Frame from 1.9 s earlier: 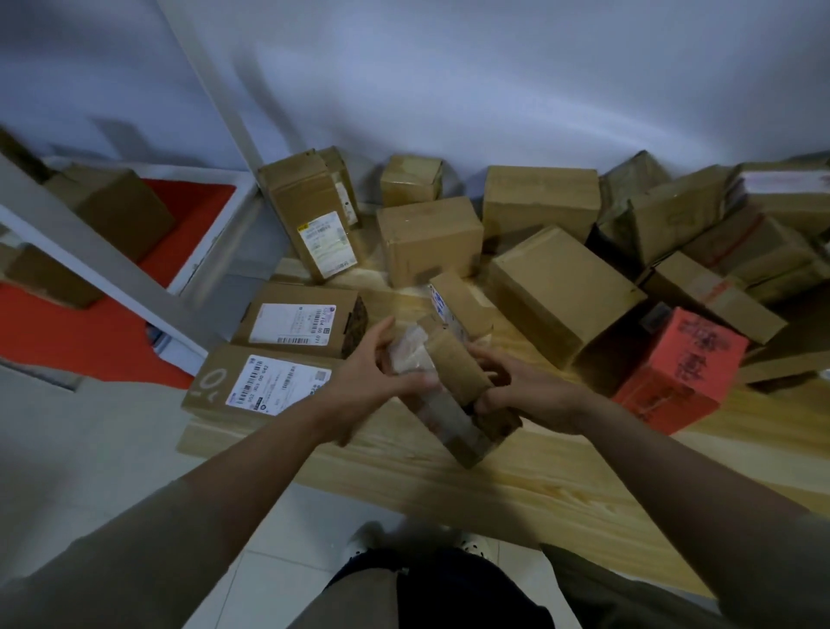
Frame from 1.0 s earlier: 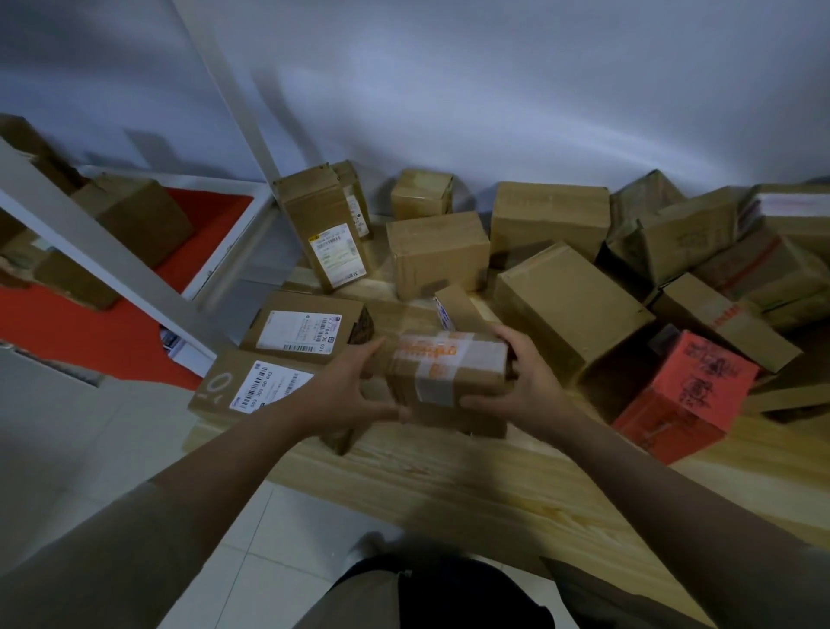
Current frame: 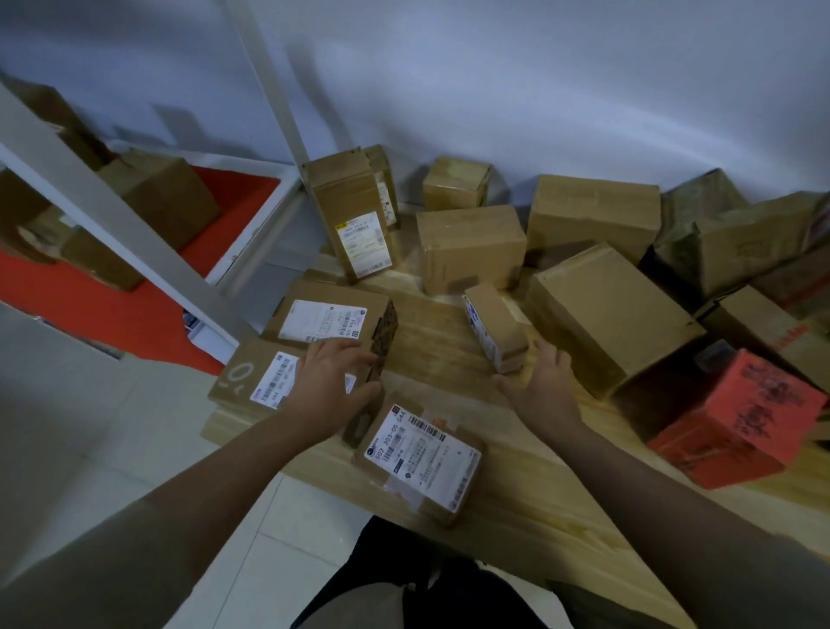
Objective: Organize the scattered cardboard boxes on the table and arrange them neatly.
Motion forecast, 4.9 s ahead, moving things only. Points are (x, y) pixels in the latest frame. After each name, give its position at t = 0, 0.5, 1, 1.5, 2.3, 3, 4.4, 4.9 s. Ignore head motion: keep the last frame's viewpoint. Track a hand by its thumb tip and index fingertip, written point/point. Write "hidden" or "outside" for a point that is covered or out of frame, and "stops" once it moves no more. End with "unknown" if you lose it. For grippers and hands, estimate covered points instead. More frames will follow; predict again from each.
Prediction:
small box with blue handwriting: (494, 327) (446, 351) (452, 375) stops
medium cardboard box with white label: (472, 248) (472, 248) (468, 243) (463, 241) (469, 306) (459, 295) stops
long cardboard box with yellow-marked label: (351, 215) (351, 215) (351, 215) (351, 215) (351, 215) (369, 193) (343, 247) (343, 247)
small cardboard box with large label: (383, 185) (383, 185) (383, 185) (383, 185) (383, 185) hidden (385, 201) (359, 215)
left hand: (376, 382)/(373, 353) (391, 309)/(383, 271) (440, 221)/(417, 231) (413, 198)/(412, 231) (390, 253)/(376, 200) (348, 169)/(317, 142) (374, 174)/(352, 173) (451, 178)/(427, 143)
right hand: (495, 377)/(535, 340) (498, 341)/(497, 345) (493, 251)/(515, 230) (515, 195)/(520, 234) (505, 311)/(534, 295) (401, 255)/(422, 230) (426, 223)/(434, 210) (465, 225)/(481, 211)

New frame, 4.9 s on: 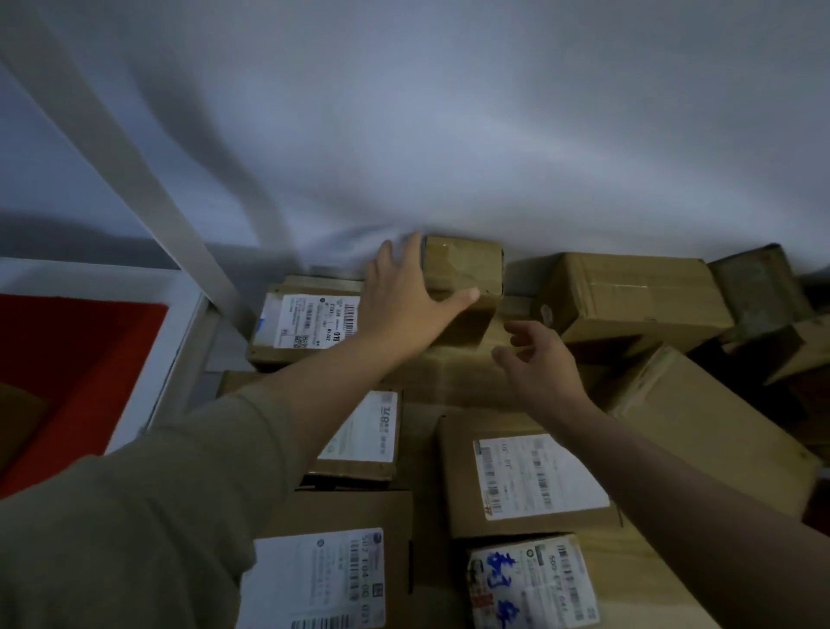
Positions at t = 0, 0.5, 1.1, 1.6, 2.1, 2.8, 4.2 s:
small taped cardboard box: (462, 285) (481, 306) (507, 345) (475, 362) stops
large oblong cardboard box: (711, 434) (711, 434) (711, 434) (711, 434) (711, 434) (708, 443) (745, 566)
left hand: (478, 289)/(420, 227) (506, 327)/(468, 247) (482, 416)/(467, 297) (449, 401)/(461, 324) (486, 408)/(494, 372) (744, 435)/(644, 378) outside/(689, 625)
right hand: (497, 346)/(508, 317) (542, 373)/(551, 340) (573, 387)/(586, 349) (602, 433)/(606, 404) (628, 492)/(631, 458) (807, 520)/(792, 486) outside/(817, 466)

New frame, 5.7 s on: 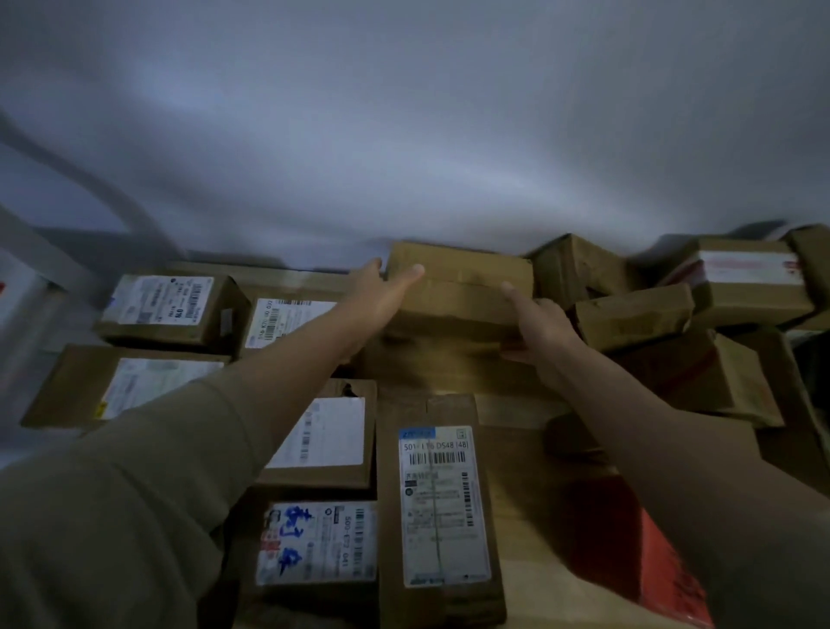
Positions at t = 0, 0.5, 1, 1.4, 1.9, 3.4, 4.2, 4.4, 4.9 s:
large oblong cardboard box: (438, 508) (438, 508) (438, 508) (438, 508) (438, 508) (432, 501) (429, 493) stops
large wide cardboard box: (458, 292) (459, 283) (425, 324) (404, 321) stops
flat worn cardboard box: (633, 318) (633, 318) (633, 318) (659, 311) (646, 314) outside outside stops
red box: (642, 555) (642, 555) (642, 555) (642, 555) (642, 555) (642, 555) (676, 583) (654, 541) (693, 616)
left hand: (418, 258)/(383, 254) (405, 282)/(376, 277) (421, 354)/(424, 321) (436, 358)/(428, 334) (508, 339)/(487, 322) (458, 549)/(452, 530) outside/(630, 536) outside/(640, 500) outside
right hand: (507, 280)/(525, 300) (534, 285)/(530, 314) (481, 341)/(477, 337) (580, 329)/(572, 283) (716, 319)/(728, 291) outside outside/(747, 584) outside/(756, 579) outside/(741, 594)

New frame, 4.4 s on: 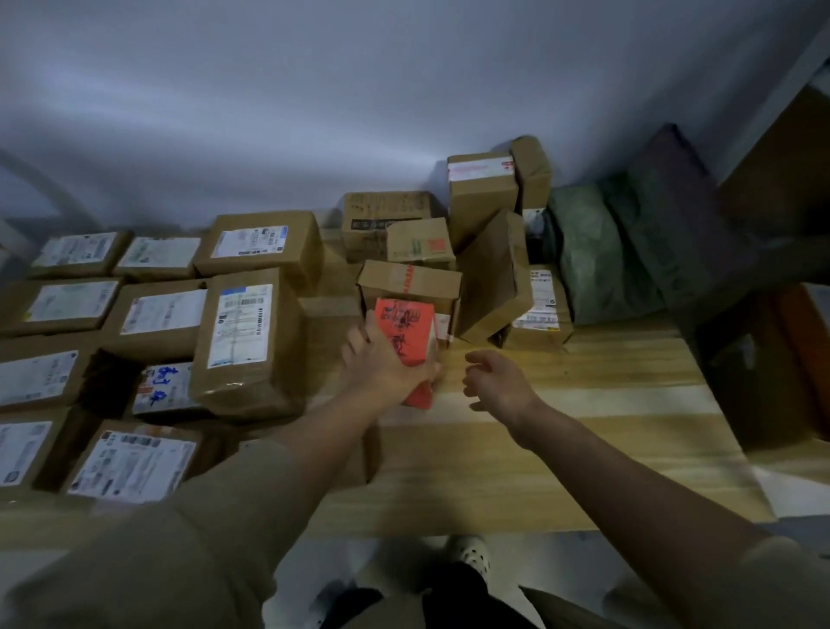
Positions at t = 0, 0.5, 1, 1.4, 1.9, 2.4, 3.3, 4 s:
red box: (405, 348) (419, 383) (475, 452) stops
flat square box with red tape: (410, 289) (410, 289) (410, 289) (413, 305) (365, 314) (354, 368) stops
small cardboard box with red and green print: (419, 243) (419, 243) (419, 243) (419, 243) (419, 243) (419, 243) (359, 229) (350, 275)
left hand: (442, 367)/(371, 307) (398, 377)/(390, 386) (399, 366)/(348, 300) (400, 318)/(404, 263) (333, 319)/(330, 335) (331, 296)/(329, 279) (329, 220)/(336, 238) (301, 229)/(285, 217)
right hand: (466, 377)/(465, 356) (458, 354)/(452, 365) (472, 386)/(483, 376) (476, 335)/(477, 328) (406, 304)/(429, 307) (413, 310)/(414, 309) (409, 270)/(396, 215) (382, 255)/(397, 265)

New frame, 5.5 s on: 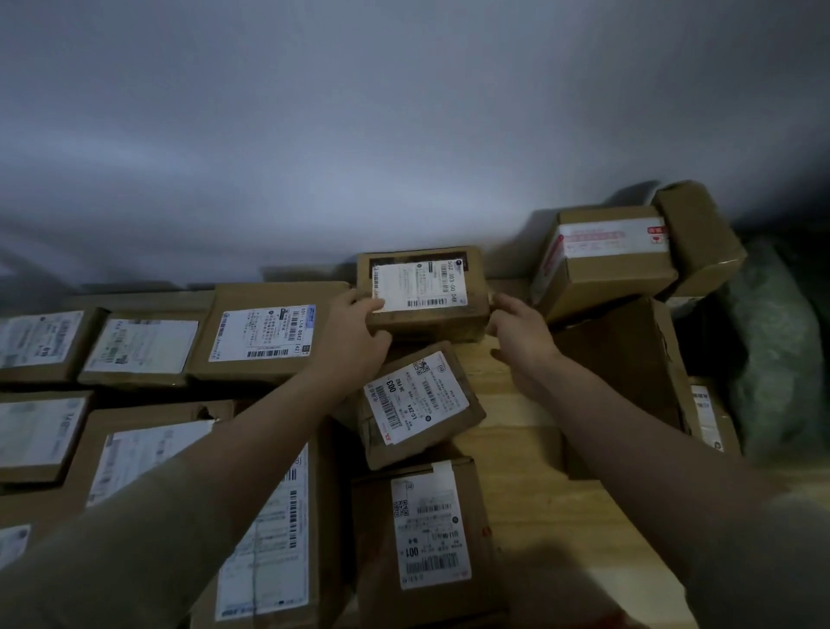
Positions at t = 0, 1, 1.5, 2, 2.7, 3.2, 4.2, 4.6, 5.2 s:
cardboard box with black print: (421, 291) (410, 305) stops
cardboard box with white and red tape: (604, 257) (569, 296) (591, 334) (723, 482) (625, 524) (617, 540) (602, 601) stops
wide flat box with yellow-marked label: (629, 376) (629, 376) (629, 376) (629, 376) (629, 376) (629, 376) (655, 346) (605, 417) (726, 552)
left hand: (383, 328)/(382, 295) (497, 316)/(465, 317) (583, 360)/(504, 311) (637, 550)/(673, 417) (502, 534)/(516, 488) (550, 530)/(524, 483) (610, 483)/(548, 445) (591, 521)/(561, 468) outside/(682, 558)
right hand: (486, 323)/(475, 291) (579, 341)/(621, 250) (700, 491)/(769, 360) outside/(666, 424) (579, 583)/(641, 438) (579, 592)/(628, 468) (739, 492)/(806, 447) (744, 579)/(806, 494) outside

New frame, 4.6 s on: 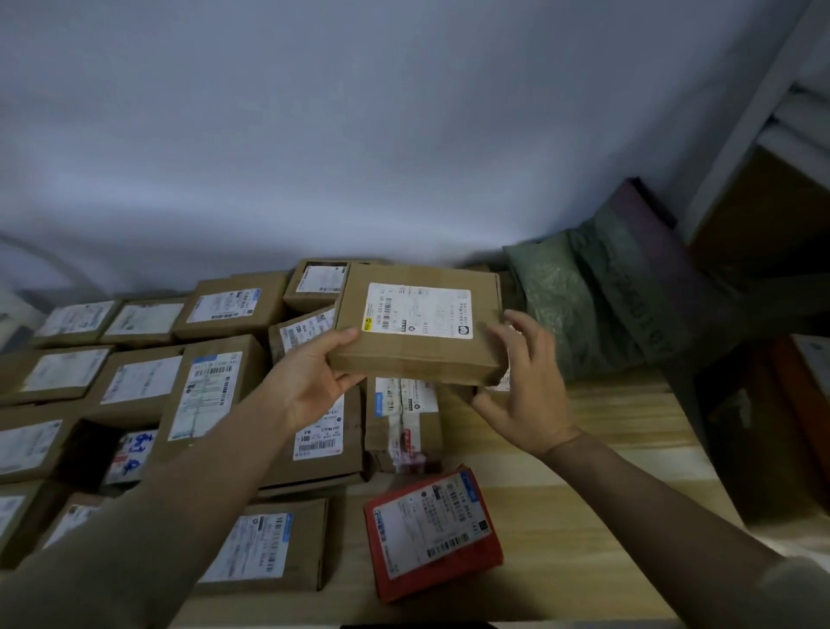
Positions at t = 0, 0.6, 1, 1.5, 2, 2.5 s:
red box: (432, 532) (432, 532) (446, 522) (397, 526) (375, 535) (375, 535)
cardboard box with white and red tape: (403, 418) (403, 418) (403, 418) (403, 418) (403, 418) (398, 396)
wide flat box with yellow-marked label: (419, 322) (484, 395) (563, 503) (492, 504) stops
small narrow box with barcode label: (508, 365) (508, 365) (508, 365) (508, 365) (502, 366) (464, 359)
left hand: (360, 334)/(363, 325) (426, 379)/(415, 358) (478, 598)/(473, 491) (381, 596)/(395, 482) (420, 454)/(402, 385) (406, 378)/(380, 332)
right hand: (471, 388)/(489, 327) (563, 382)/(576, 378) (666, 534)/(683, 543) (572, 546)/(600, 564) (485, 397)/(537, 365) (463, 330)/(483, 314)

